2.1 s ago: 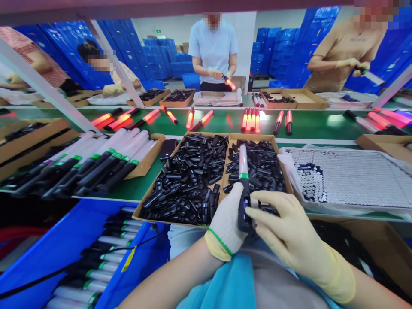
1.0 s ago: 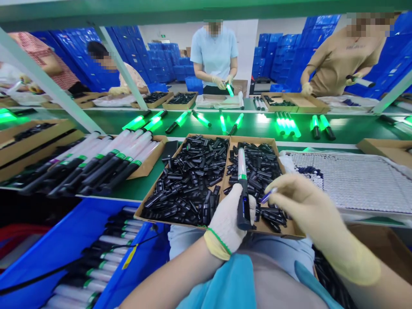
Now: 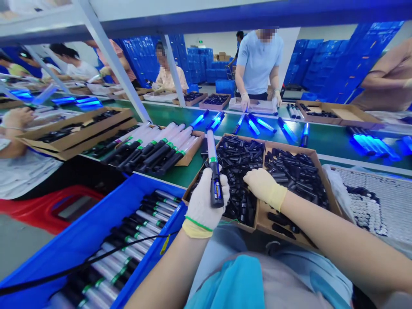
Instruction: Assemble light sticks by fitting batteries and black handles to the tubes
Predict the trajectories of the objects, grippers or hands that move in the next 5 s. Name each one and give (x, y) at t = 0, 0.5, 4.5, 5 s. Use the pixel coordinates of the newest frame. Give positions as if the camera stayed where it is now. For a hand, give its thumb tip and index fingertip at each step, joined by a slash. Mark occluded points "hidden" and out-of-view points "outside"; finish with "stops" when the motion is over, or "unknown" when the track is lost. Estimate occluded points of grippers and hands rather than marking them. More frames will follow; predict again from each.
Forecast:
light stick with black handle and green ring: (214, 167) (223, 171) hidden hidden
light stick with black handle and green ring: hidden hidden (233, 145) (301, 180)
small blue battery: (218, 191) (226, 196) hidden hidden
left hand: (211, 170)/(220, 167) (220, 174)/(231, 172) (227, 161)/(228, 162) (297, 194)/(304, 195)
right hand: (246, 186)/(249, 184) (251, 184)/(252, 185) (364, 193)/(360, 195) (350, 185)/(346, 187)

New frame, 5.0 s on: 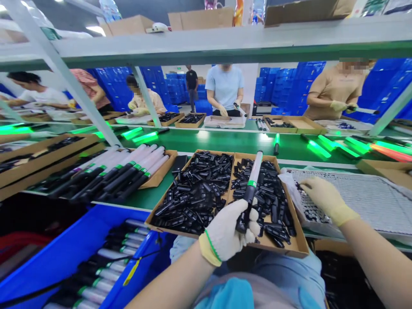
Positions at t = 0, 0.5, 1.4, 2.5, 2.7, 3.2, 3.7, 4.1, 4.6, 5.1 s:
light stick with black handle and green ring: (251, 189) hidden hidden (257, 200) (263, 202) (264, 204) (258, 202) (257, 203) (257, 202) (242, 201)
small blue battery: hidden (251, 222) hidden (255, 230) hidden hidden hidden hidden hidden hidden
small blue battery: hidden hidden hidden (306, 185) (270, 231) (260, 226) (256, 223) (255, 226) hidden hidden
small blue battery: hidden hidden hidden hidden hidden hidden hidden hidden (260, 229) (239, 231)
right hand: (301, 186)/(300, 188) (261, 228)/(252, 222) (284, 208)/(275, 199) (311, 183)/(307, 186) (280, 215)/(274, 221) (284, 235)/(264, 225) (315, 188)/(311, 190) (312, 185)/(314, 188) (269, 224)/(258, 225) (247, 229)/(239, 227)

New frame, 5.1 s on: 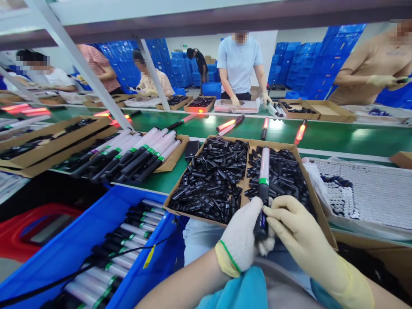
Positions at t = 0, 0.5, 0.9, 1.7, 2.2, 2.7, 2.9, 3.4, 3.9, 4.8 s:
light stick with black handle and green ring: (263, 189) (190, 165) (201, 170) (245, 168) (201, 161) (215, 165) (229, 166) (252, 168) (196, 155) (236, 164)
small blue battery: (263, 220) (206, 189) (216, 193) (242, 199) (207, 187) (223, 191) (232, 196) (248, 202) (206, 181) (237, 196)
black plastic battery cover: hidden hidden hidden hidden hidden (235, 191) (241, 195) (261, 197) hidden hidden
left hand: (258, 200)/(273, 210) (197, 175)/(212, 171) (211, 180)/(224, 186) (233, 181)/(247, 191) (200, 175)/(211, 172) (218, 180)/(228, 178) (226, 183)/(237, 184) (240, 185)/(252, 191) (197, 174)/(206, 172) (231, 183)/(242, 187)
right hand: (272, 218)/(263, 216) (234, 195)/(235, 191) (245, 177)/(242, 183) (290, 181)/(285, 178) (234, 177)/(237, 172) (240, 200)/(236, 203) (246, 202)/(241, 184) (269, 192)/(265, 181) (234, 179)/(237, 179) (249, 199)/(245, 188)

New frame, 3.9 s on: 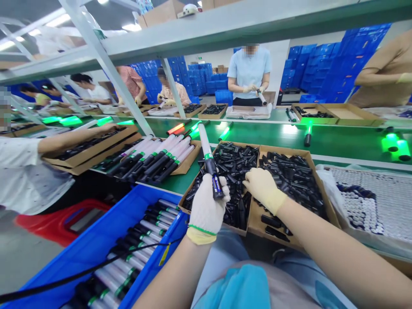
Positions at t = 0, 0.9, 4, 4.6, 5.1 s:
light stick with black handle and green ring: (209, 160) (244, 168) (244, 119) stops
light stick with black handle and green ring: hidden hidden hidden (151, 159) (271, 186)
small blue battery: (217, 184) (246, 199) hidden hidden hidden
left hand: (209, 176)/(217, 175) (240, 187)/(250, 191) (191, 177)/(200, 171) (163, 157)/(164, 161) (275, 202)/(273, 202)
right hand: (244, 183)/(247, 183) (257, 203)/(254, 192) unknown

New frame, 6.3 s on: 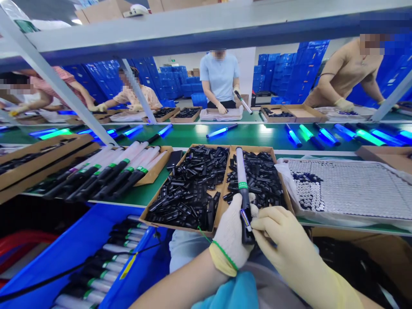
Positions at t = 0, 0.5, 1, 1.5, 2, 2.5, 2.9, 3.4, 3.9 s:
small blue battery: (245, 220) (244, 219) (245, 228) (243, 229) (239, 220) (246, 225) (250, 218) hidden hidden
small blue battery: hidden hidden hidden hidden hidden hidden (266, 207) (244, 216) (243, 216)
left hand: (240, 196)/(253, 197) (239, 198)/(251, 196) (242, 198)/(256, 199) (240, 198)/(249, 201) (235, 192)/(248, 192) (246, 198)/(257, 201) (247, 194)/(260, 200) (239, 195)/(250, 197) (238, 194)/(252, 197)
right hand: (258, 227)/(254, 231) (249, 222)/(241, 219) (253, 231)/(246, 230) (248, 230)/(243, 225) (294, 187)/(287, 181) (296, 177)/(296, 180) (267, 190)/(269, 198) (253, 214)/(244, 208) (266, 216)/(255, 203)

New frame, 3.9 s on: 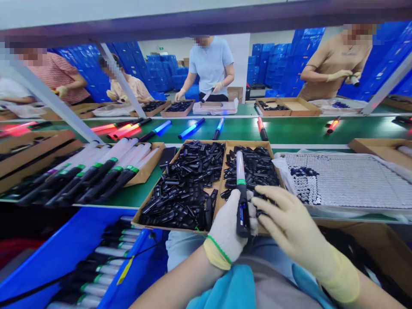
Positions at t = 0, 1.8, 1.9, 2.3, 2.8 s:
light stick with black handle and green ring: (241, 190) (201, 194) (199, 193) (193, 190) (203, 189)
small blue battery: (243, 215) (203, 229) (200, 226) (195, 219) (205, 221)
left hand: (237, 191)/(252, 194) (199, 198)/(212, 199) unknown
right hand: (268, 214)/(256, 201) (206, 225)/(188, 217) (199, 236)/(189, 221) (237, 182)/(234, 182) (239, 182)/(238, 182)

